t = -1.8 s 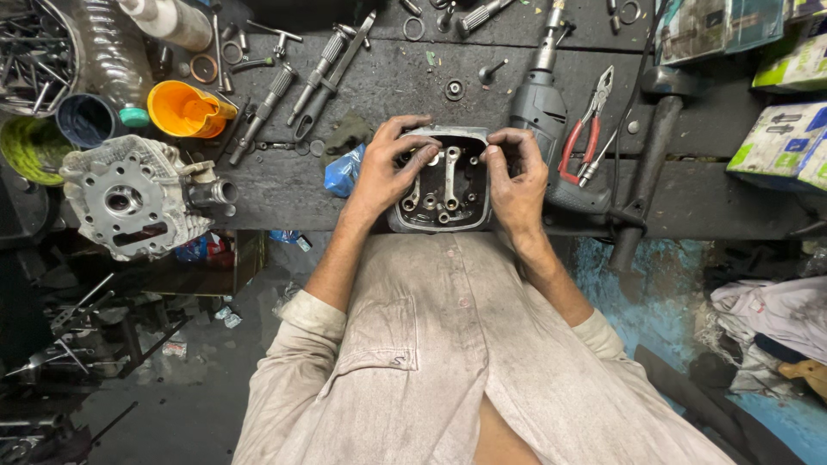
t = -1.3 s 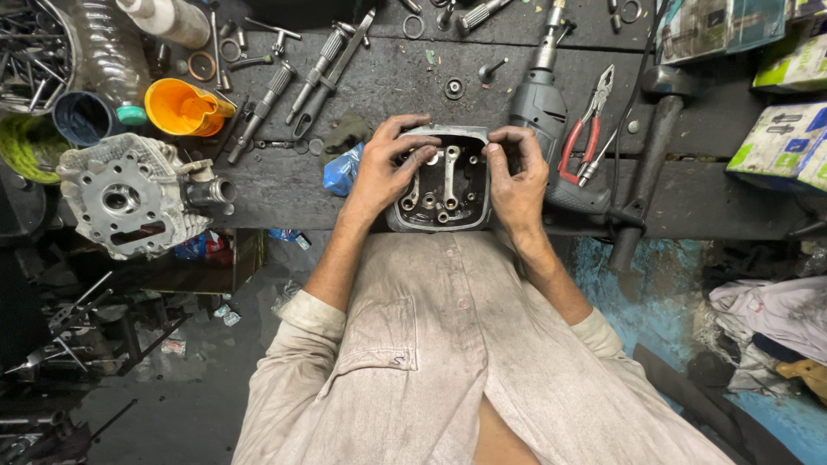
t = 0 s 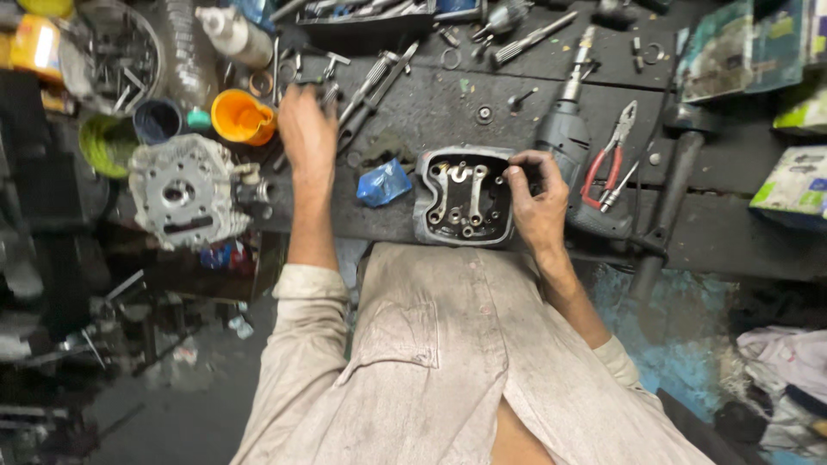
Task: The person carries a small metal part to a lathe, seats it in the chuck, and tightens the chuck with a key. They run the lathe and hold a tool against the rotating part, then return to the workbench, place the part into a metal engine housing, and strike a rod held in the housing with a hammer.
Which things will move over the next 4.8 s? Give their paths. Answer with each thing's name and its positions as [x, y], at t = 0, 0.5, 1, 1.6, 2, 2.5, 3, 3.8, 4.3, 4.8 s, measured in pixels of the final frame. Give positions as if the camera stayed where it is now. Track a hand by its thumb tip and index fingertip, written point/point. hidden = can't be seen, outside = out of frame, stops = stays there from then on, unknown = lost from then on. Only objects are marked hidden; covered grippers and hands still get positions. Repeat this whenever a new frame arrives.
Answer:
knurled steel punch rod: [310, 121] [310, 94] [453, 104] [477, 117] [475, 121] [471, 116] [473, 123] stops
black-handled hammer: [672, 196] [672, 196] [679, 176] [676, 179] [676, 179] [699, 171] [786, 199] [647, 228] [655, 213] [629, 209]
left hand: [332, 100]/[315, 88] [323, 85]/[307, 70] [435, 66]/[462, 42] [468, 82]/[493, 56] [465, 91]/[488, 71] [472, 142]/[478, 118] [473, 145]/[483, 127] [473, 147]/[482, 133] stops
right hand: [513, 168]/[515, 163] [547, 168]/[551, 162] [666, 160]/[704, 146] [643, 173]/[707, 153] [646, 168]/[719, 155] [683, 156]/[716, 148] outside [604, 125]/[578, 130] [589, 87]/[564, 106] [550, 91]/[534, 104]

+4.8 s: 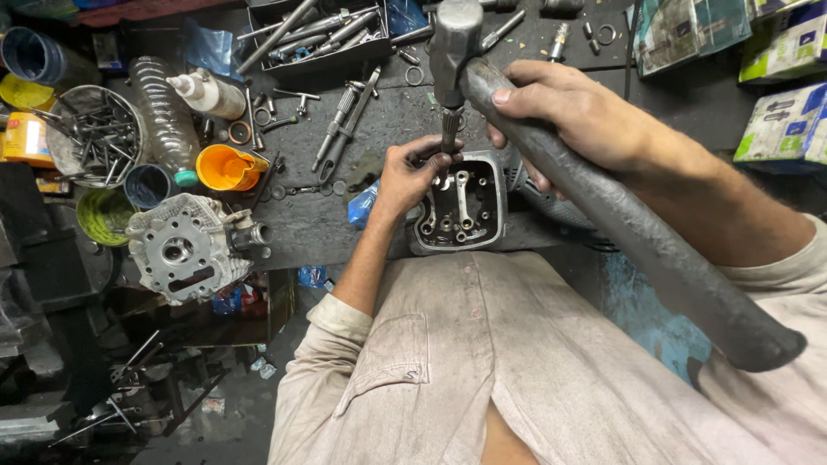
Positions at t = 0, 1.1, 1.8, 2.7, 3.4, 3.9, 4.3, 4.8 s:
black-handled hammer: [601, 191] [625, 199] [602, 205] [617, 201] [580, 213] [598, 187] [592, 217] [580, 191]
left hand: [449, 157]/[458, 143] [478, 114]/[466, 141] [479, 115]/[474, 135] [479, 123]/[476, 140] [483, 121]/[483, 129] [479, 124]/[476, 140] [478, 124]/[473, 141] [482, 125]/[470, 145]
right hand: [504, 94]/[493, 108] [525, 83]/[507, 95] [507, 100]/[493, 114] [533, 94]/[506, 97] [504, 123]/[490, 132] [546, 83]/[518, 72] [512, 126]/[496, 131] [536, 104]/[515, 86]

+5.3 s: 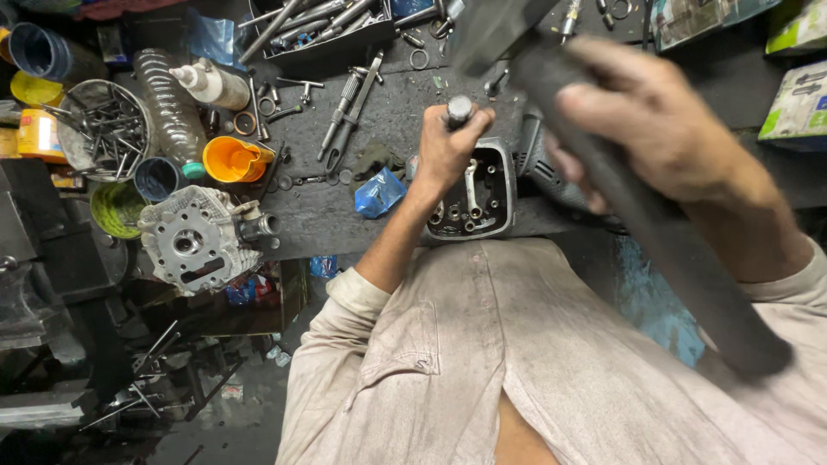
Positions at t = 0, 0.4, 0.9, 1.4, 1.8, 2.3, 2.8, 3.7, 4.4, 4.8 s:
black-handled hammer: [620, 183] [614, 206] [624, 156] [609, 212] [694, 132] [604, 206] [654, 103] [677, 95] [634, 156] [601, 208]
left hand: [487, 110]/[475, 132] [485, 117]/[477, 133] [489, 120]/[475, 139] [491, 123]/[483, 137] [484, 121]/[465, 143] stops
right hand: [580, 95]/[542, 79] [519, 115]/[516, 119] [581, 74]/[545, 58] [512, 128]/[502, 122] [706, 86]/[657, 29] [501, 116]/[489, 126] [716, 39]/outside [803, 15]/outside [616, 104]/[578, 87] [538, 116]/[525, 111]

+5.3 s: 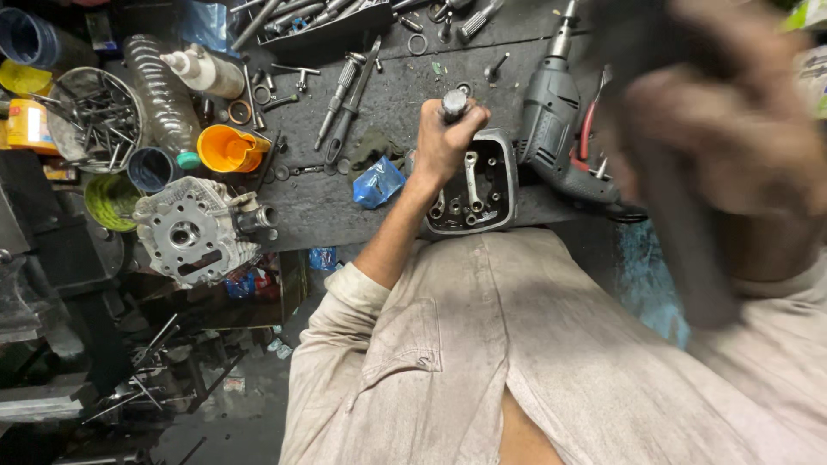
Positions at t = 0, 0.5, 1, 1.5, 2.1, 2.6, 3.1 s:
black-handled hammer: [659, 155] [613, 217] [743, 170] [612, 205] [637, 97] [625, 205] [609, 149]
left hand: [481, 111]/[476, 129] [488, 110]/[484, 114] [484, 108]/[471, 129] [483, 113]/[479, 128] [485, 105]/[471, 127] [480, 105]/[476, 120] [487, 112]/[474, 132]
right hand: [646, 102]/[596, 81] [507, 137]/[508, 144] [780, 85]/[736, 32] [508, 127]/[498, 120] [669, 53]/[631, 14] [529, 137]/[514, 126] [563, 90]/[556, 79]

